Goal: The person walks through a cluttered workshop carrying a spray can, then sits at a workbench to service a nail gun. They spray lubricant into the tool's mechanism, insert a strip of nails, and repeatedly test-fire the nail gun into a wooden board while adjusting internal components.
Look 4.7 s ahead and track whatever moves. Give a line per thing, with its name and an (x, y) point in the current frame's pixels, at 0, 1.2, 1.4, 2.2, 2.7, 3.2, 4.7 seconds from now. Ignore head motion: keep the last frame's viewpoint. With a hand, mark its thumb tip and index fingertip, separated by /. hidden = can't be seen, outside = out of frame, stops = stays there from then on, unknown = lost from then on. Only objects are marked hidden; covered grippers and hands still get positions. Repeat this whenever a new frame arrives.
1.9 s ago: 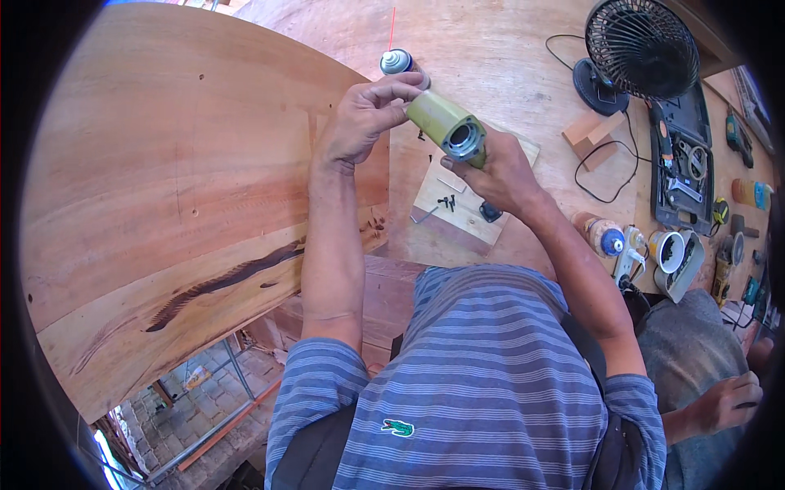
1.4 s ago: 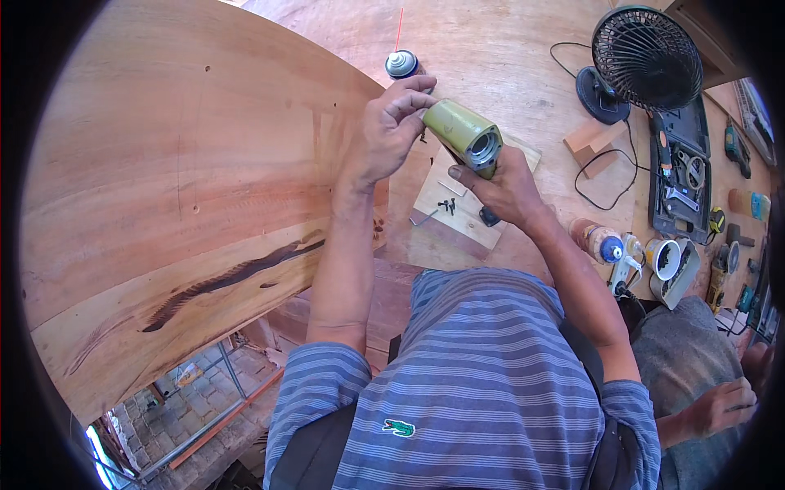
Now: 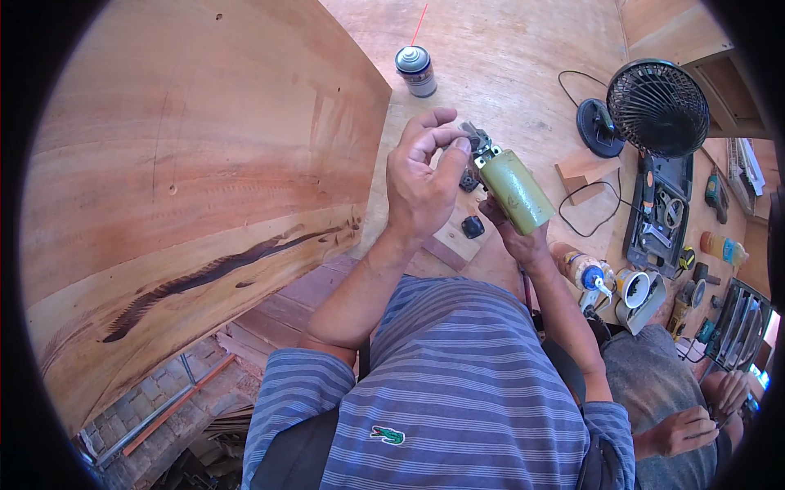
green pneumatic nail gun: (512, 191) (505, 205) (502, 206) (464, 215) (465, 217) (463, 214) (469, 239)
left hand: (465, 147)/(470, 141) (458, 180)/(474, 164) (457, 189)/(471, 175) (432, 202)/(440, 195) (435, 200)/(442, 195) (435, 195)/(442, 188) (444, 224)/(449, 217)
right hand: (479, 208)/(486, 186) (478, 232)/(481, 206) (476, 237)/(480, 202) (457, 242)/(452, 233) (500, 284)/(506, 263) (550, 333)/(556, 314) (645, 348)/(661, 353)

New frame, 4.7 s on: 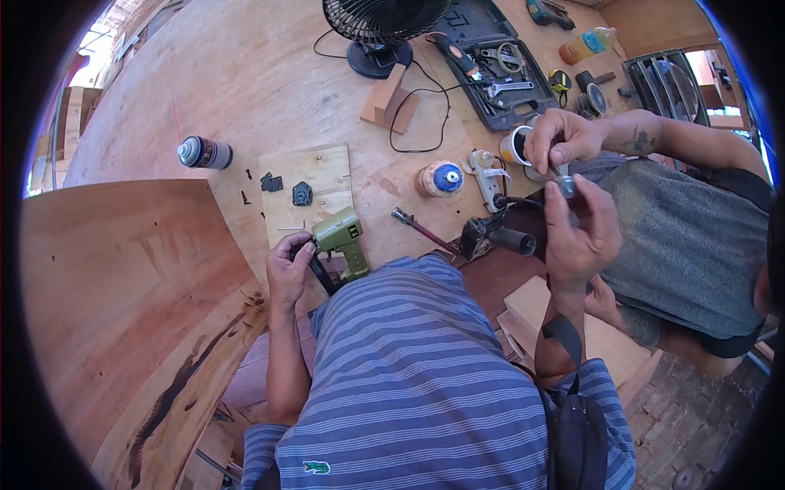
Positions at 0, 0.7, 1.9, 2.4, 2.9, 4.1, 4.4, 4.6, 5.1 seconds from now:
green pneumatic nail gun: (340, 239) (285, 272) (293, 260) (323, 242) (324, 222) (309, 249) (307, 244) (311, 241) (323, 220)
metal piston with driver blade: (564, 183) (363, 214) (320, 228) (360, 208) (345, 190) (328, 222) (328, 218) (331, 211) hidden
left hand: (310, 246)/(310, 237) (249, 291)/(244, 275) (255, 282)/(250, 266) (286, 267)/(281, 252) (301, 249)/(295, 239) (285, 273)/(279, 261) (283, 270)/(280, 262) (278, 268)/(277, 261) (278, 239)/(284, 234)
right hand: (556, 189)/(577, 178) (386, 197)/(380, 205) (332, 231)/(332, 227) (361, 213)/(347, 200) (349, 189)/(337, 187) (334, 227)/(326, 219) (332, 221)/(328, 217) (332, 210)/(328, 211) (360, 183)/(350, 189)

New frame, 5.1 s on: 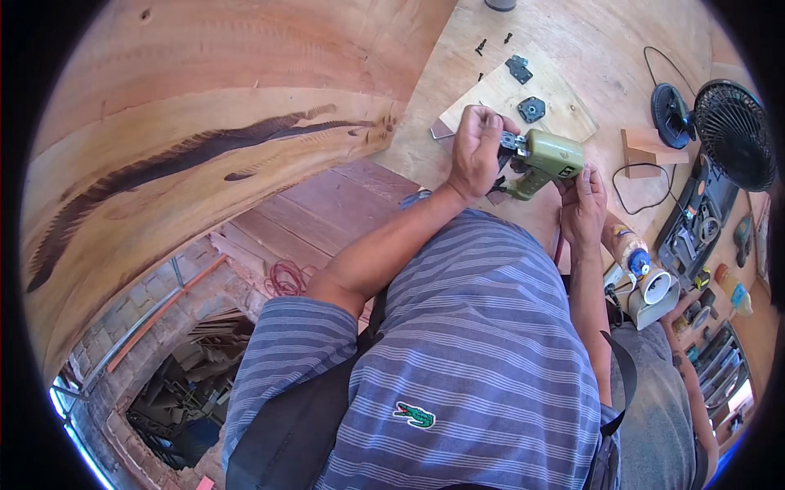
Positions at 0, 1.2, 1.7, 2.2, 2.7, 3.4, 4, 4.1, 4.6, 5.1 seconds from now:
green pneumatic nail gun: (547, 159) (580, 179) (575, 175) (444, 135) (461, 138) (474, 152) (474, 141) (475, 139) (474, 139) (463, 113)
metal piston with driver blade: hidden hidden hidden (584, 271) (579, 289) (552, 230) (561, 219) (564, 216) (563, 217) (546, 154)
left hand: (496, 117)/(502, 120) (571, 137)/(561, 129) (529, 100)/(533, 106) (444, 52)/(462, 62) (468, 61)/(487, 74) (484, 61)/(503, 76) (490, 59)/(512, 74) (489, 60)/(510, 73) (489, 61)/(509, 76) (488, 70)/(500, 81)
right hand: (586, 171)/(575, 162) (605, 195)/(590, 172) (604, 200)/(604, 174) (561, 296)/(625, 267) (544, 323)/(626, 294) (525, 258)/(596, 230) (532, 245)/(597, 223) (539, 242)/(598, 222) (537, 242)/(593, 229) (525, 178)/(570, 156)

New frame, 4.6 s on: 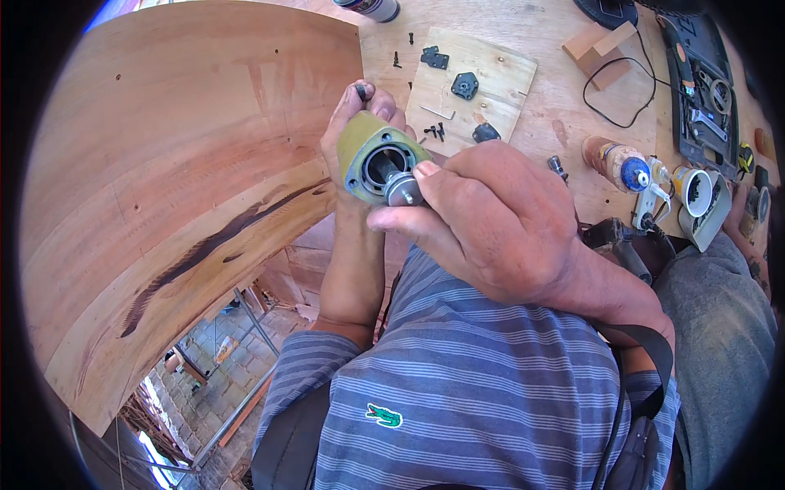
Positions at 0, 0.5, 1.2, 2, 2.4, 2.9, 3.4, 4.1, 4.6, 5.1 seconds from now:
green pneumatic nail gun: (375, 157) (381, 135) (436, 121) (429, 126) (427, 125) (431, 125) (447, 142) (450, 142) (474, 122) (502, 93)
metal piston with driver blade: (402, 190) (390, 142) (426, 130) (423, 136) (423, 135) (431, 128) (453, 134) (460, 136) hidden hidden
left hand: (349, 92)/(366, 93) (380, 88)/(393, 90) (426, 84)/(435, 88) (422, 84)/(432, 92) (421, 84)/(430, 92) (414, 88)/(424, 93) (411, 96)/(420, 100) (406, 96)/(419, 103) (393, 94)/(404, 96) (398, 91)/(411, 91)
right hand: (406, 221)/(433, 183) (395, 170)/(404, 129) (421, 148)/(435, 120) (417, 155)/(436, 132) (416, 153)/(437, 132) (425, 148)/(447, 128) (457, 153)/(466, 125) (471, 148)/(466, 131) (456, 164)/(481, 110) (491, 127)/(551, 42)

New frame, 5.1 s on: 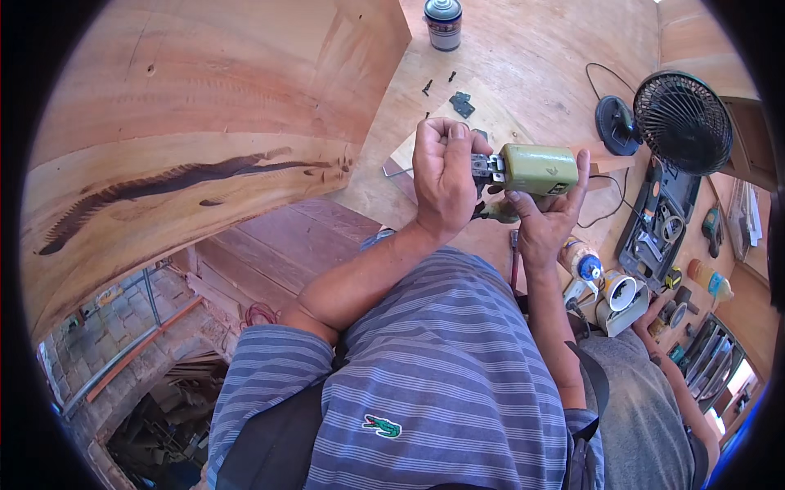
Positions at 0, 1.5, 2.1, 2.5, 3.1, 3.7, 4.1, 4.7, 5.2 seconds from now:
green pneumatic nail gun: (534, 173) (530, 173) (520, 176) (514, 175) (511, 175) (503, 172) (512, 167) (508, 174) (497, 175)
left hand: (461, 127)/(466, 131) (509, 158)/(513, 157) (499, 163)/(504, 158) (498, 175)/(501, 172) (501, 168)/(494, 163) (491, 159)/(498, 151) (489, 158)/(507, 152) (491, 162)/(506, 153) (484, 165)/(505, 162)
right hand: (508, 193)/(581, 153) (540, 203)/(539, 121) (532, 209)/(521, 125) (521, 198)/(508, 126) (520, 194)/(501, 127) (520, 193)/(497, 129) (528, 193)/(500, 135) (524, 191)/(488, 160) (512, 190)/(479, 162)

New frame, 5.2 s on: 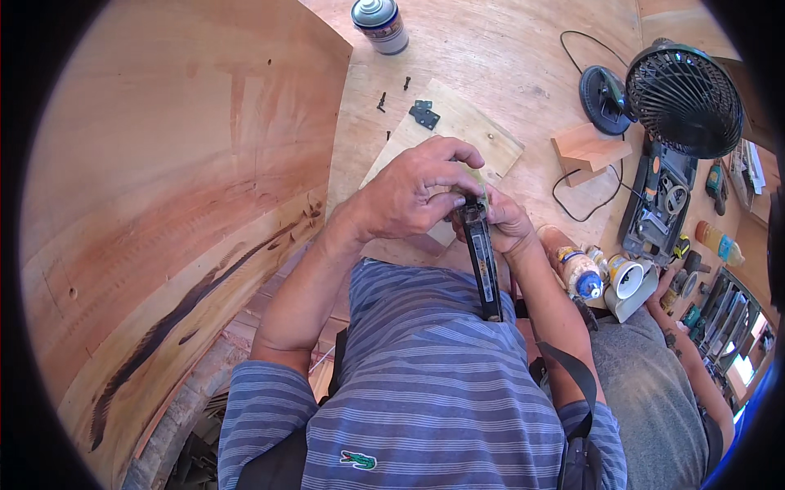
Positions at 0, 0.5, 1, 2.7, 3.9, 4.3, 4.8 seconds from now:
green pneumatic nail gun: (473, 201) (472, 199) (483, 188) (474, 192) (479, 176) (467, 190) (435, 202)
left hand: (455, 197)/(478, 192) (458, 200)/(477, 179) (449, 198)/(458, 182) (461, 199)/(466, 178) (473, 220)/(451, 174) (447, 210)/(438, 185) (395, 209)/(397, 179)
right hand: (493, 213)/(452, 181) (494, 215)/(454, 181) (506, 214)/(459, 165) (496, 214)/(458, 180) (474, 198)/(481, 139) (468, 202)/(481, 150) (481, 204)/(477, 162)

